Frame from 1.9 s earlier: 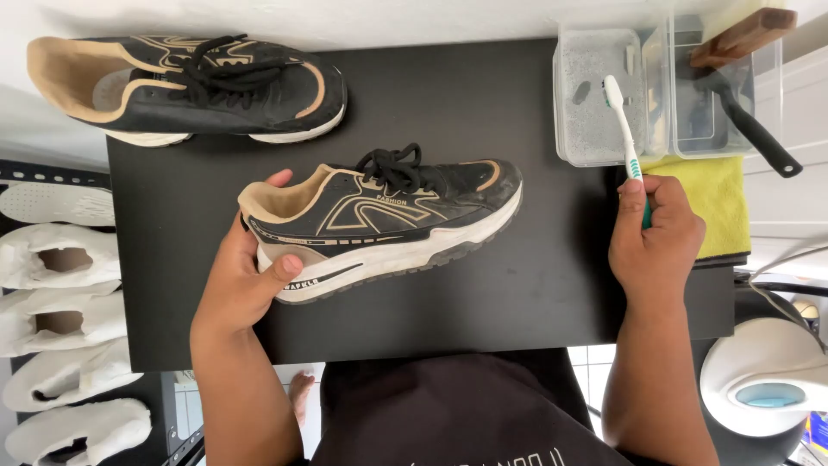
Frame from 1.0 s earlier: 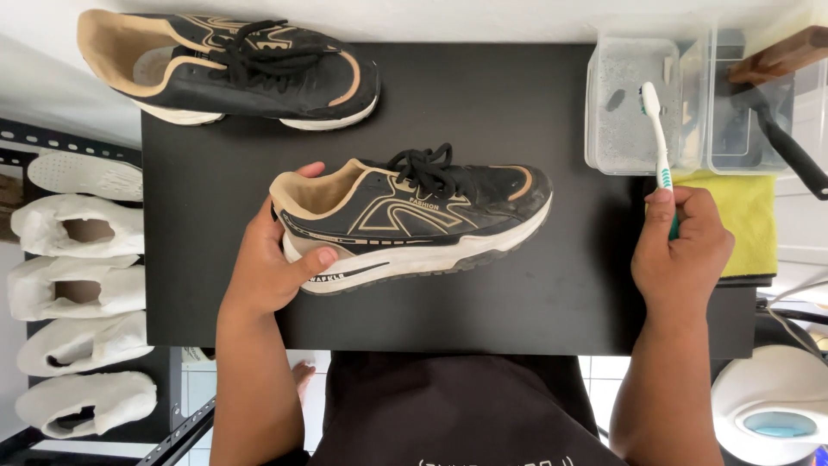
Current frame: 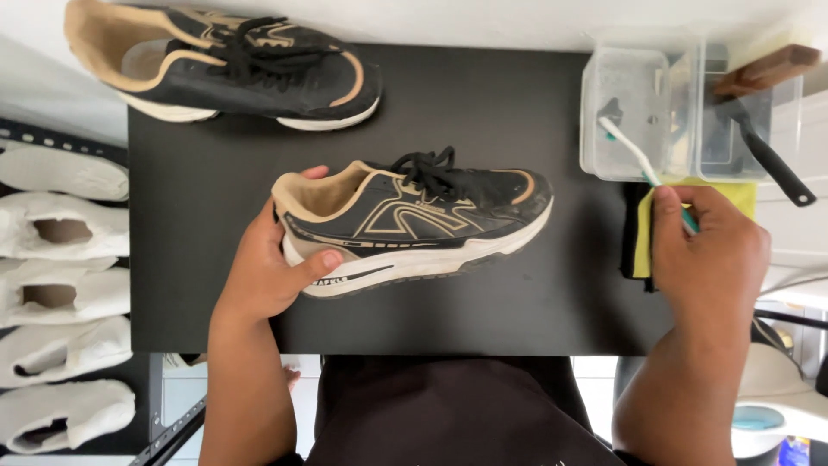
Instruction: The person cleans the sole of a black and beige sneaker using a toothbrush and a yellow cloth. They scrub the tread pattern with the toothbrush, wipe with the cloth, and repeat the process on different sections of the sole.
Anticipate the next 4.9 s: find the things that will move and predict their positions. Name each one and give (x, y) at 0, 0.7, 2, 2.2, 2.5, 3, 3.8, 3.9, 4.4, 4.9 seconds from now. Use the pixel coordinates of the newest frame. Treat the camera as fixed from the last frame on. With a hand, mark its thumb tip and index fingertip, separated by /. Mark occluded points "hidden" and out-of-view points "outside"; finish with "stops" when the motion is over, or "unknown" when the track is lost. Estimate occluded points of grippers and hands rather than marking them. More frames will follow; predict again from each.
black and beige sneaker: (413, 223) (410, 220) (447, 265) (440, 248) (443, 239) (430, 233) (432, 228) (434, 227) (435, 226) (423, 218)
white and teal toothbrush: (648, 168) (655, 162) (659, 173) (658, 172) (666, 171) (665, 181) (671, 181) (670, 179) (670, 182) (554, 224)
left hand: (341, 251)/(321, 175) (337, 243)/(321, 172) (390, 288)/(391, 248) (367, 255)/(385, 225) (401, 352)/(374, 221) (386, 313)/(382, 200) (421, 261)/(377, 195) (422, 262)/(378, 196) (420, 261)/(379, 194) (399, 251)/(393, 176)
right hand: (667, 194)/(664, 203) (682, 181)/(669, 201) (681, 209)/(655, 214) (673, 212)/(653, 214) (673, 212)/(659, 206) (672, 210)/(663, 211) (680, 206)/(664, 211) (679, 206)/(664, 211) (678, 213)/(673, 211) (575, 236)/(567, 240)

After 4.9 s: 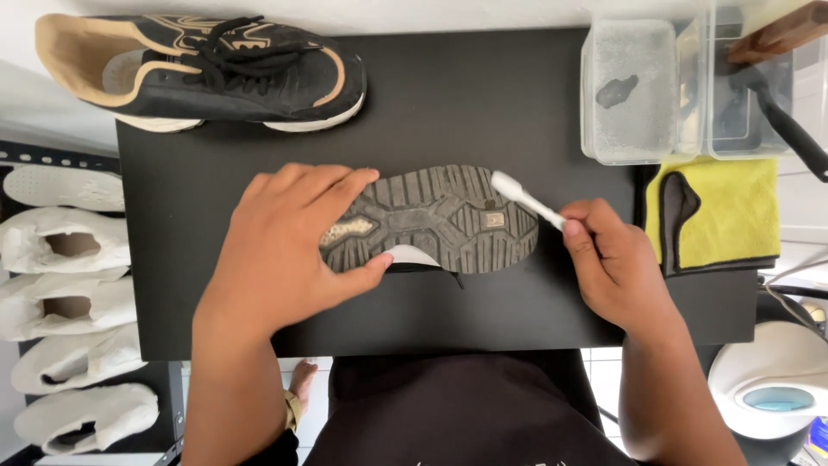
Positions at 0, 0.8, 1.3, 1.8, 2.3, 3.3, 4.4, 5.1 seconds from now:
black and beige sneaker: (408, 220) (413, 218) (411, 218) (410, 220) (412, 220) (387, 231) (385, 249) (418, 246)
white and teal toothbrush: (550, 215) (546, 213) (545, 232) (574, 213) (649, 141) (573, 231) (507, 253) (552, 226)
left hand: (384, 255)/(373, 179) (385, 250)/(373, 177) (386, 252)/(372, 177) (386, 253)/(372, 179) (386, 251)/(372, 178) (351, 255)/(366, 180) (389, 275)/(368, 193) (429, 267)/(361, 216)
right hand: (572, 227)/(565, 231) (562, 214)/(577, 242) (565, 240)/(569, 255) (591, 223)/(590, 243) (662, 161)/(668, 154) (586, 246)/(569, 245) (518, 264)/(510, 251) (558, 245)/(558, 236)

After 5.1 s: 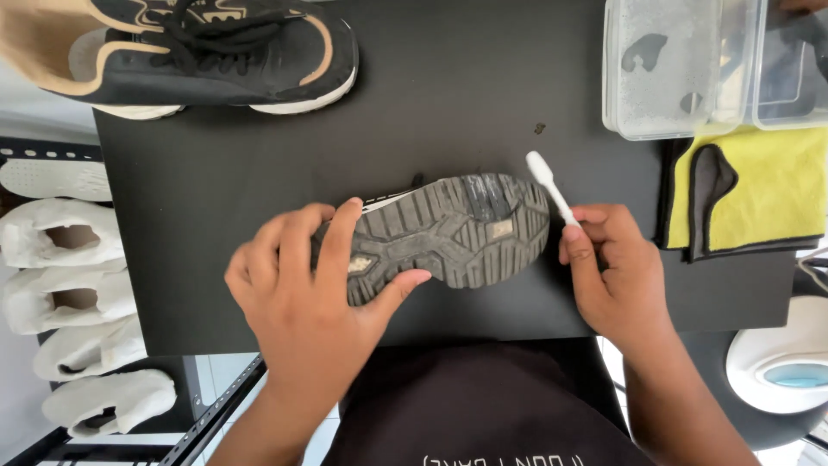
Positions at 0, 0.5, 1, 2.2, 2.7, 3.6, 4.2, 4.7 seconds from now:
black and beige sneaker: (417, 242) (417, 232) (417, 232) (392, 206) (389, 208) (388, 208) (390, 204) (392, 196)
white and teal toothbrush: (565, 211) (542, 209) (519, 223) (530, 213) (522, 236) (513, 291) (527, 260) (530, 278)
left hand: (428, 264)/(352, 211) (399, 264)/(354, 206) (398, 261)/(357, 203) (388, 241)/(374, 155) (383, 234)/(370, 159) (384, 232)/(369, 158) (386, 231)/(374, 157) (390, 223)/(376, 149)
right hand: (572, 232)/(573, 222) (558, 231)/(547, 192) (536, 241)/(521, 207) (548, 224)/(525, 200) (542, 244)/(519, 222) (536, 287)/(506, 280) (550, 263)/(524, 244) (542, 275)/(523, 261)

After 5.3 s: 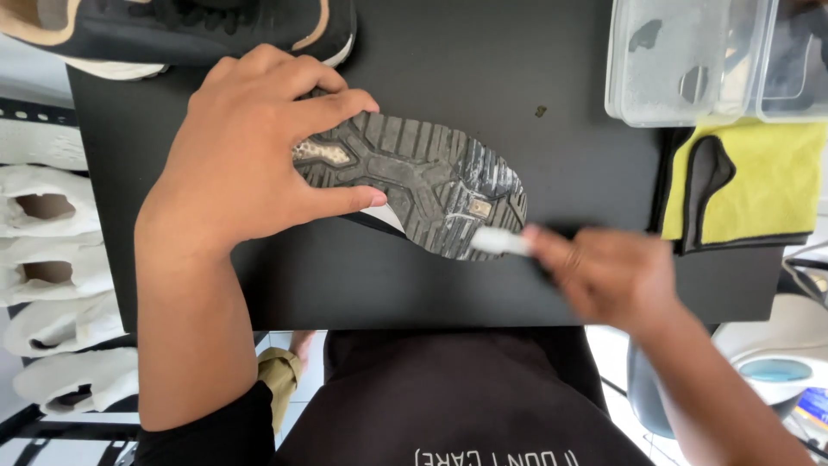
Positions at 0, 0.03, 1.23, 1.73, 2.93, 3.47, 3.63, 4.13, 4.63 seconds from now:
black and beige sneaker: (388, 171) (390, 171) (401, 224) (395, 212) (399, 210) stops
white and teal toothbrush: (534, 249) (546, 235) (551, 202) (567, 229) (569, 205) (570, 223) (564, 204) (567, 222) (556, 223)
left hand: (381, 197)/(371, 114) (382, 197)/(372, 112) (390, 253)/(323, 204) (389, 238)/(337, 177) (387, 231)/(333, 176) stops
right hand: (557, 246)/(534, 230) (560, 235)/(543, 216) (564, 224)/(551, 186) (583, 259)/(564, 215) (577, 224)/(569, 190) (579, 241)/(565, 197) (572, 224)/(567, 184) (579, 245)/(568, 203) (571, 245)/(559, 204)

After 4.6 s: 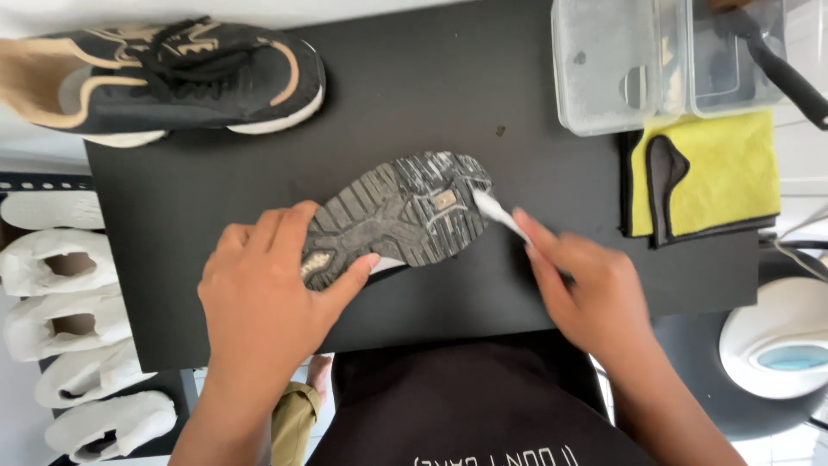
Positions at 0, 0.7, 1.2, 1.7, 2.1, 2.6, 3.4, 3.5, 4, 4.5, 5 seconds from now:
white and teal toothbrush: (523, 234) (503, 198) (498, 197) (477, 193) (455, 183) (468, 220) (519, 228) (520, 223) (513, 196) (527, 235) (501, 215)
left hand: (368, 254)/(309, 212) (366, 253)/(308, 209) (367, 253)/(307, 211) (369, 254)/(310, 214) (368, 253)/(309, 211) (370, 254)/(310, 212) (366, 248)/(306, 203) (370, 250)/(311, 207) (366, 238)/(306, 202) stops
right hand: (539, 253)/(522, 216) (514, 214)/(497, 175) (518, 222)/(492, 178) (502, 215)/(473, 175) (480, 204)/(450, 168) (495, 240)/(463, 203) (537, 253)/(513, 207) (536, 245)/(518, 204) (523, 217)/(510, 175) (541, 256)/(516, 214) (517, 234)/(493, 196)

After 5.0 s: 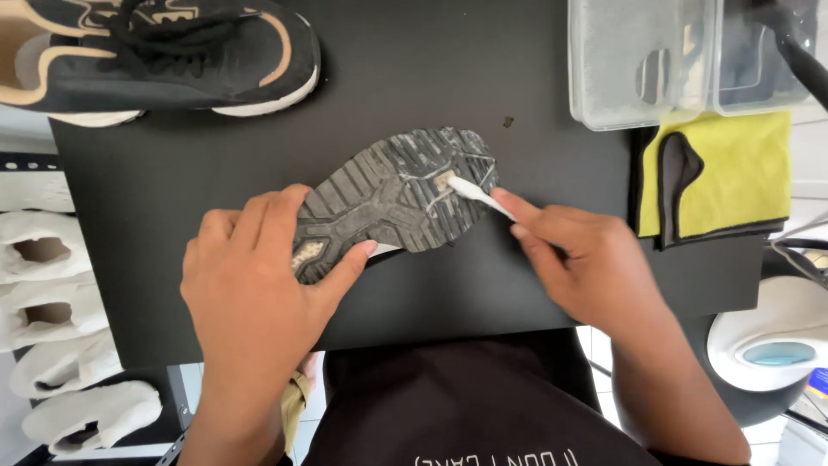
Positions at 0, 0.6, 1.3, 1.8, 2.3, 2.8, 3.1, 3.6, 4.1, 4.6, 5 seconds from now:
black and beige sneaker: (369, 214) (353, 198) (355, 199) (360, 205) stops
white and teal toothbrush: (507, 212) (485, 252) (486, 224) (462, 220) (452, 220) (451, 207) (473, 194) (484, 201) (505, 206) (515, 203) (502, 240)
left hand: (369, 239)/(300, 197) (349, 222)/(320, 149) (351, 225)/(321, 147) (356, 231)/(329, 151) stops
right hand: (523, 233)/(499, 192) (511, 256)/(470, 242) (516, 227)/(476, 214) (529, 167)/(458, 217) (440, 230)/(462, 201) (444, 222)/(460, 180) (461, 208)/(485, 168) (477, 215)/(501, 174) (504, 222)/(519, 187) (513, 218)/(527, 186) (493, 254)/(522, 217)

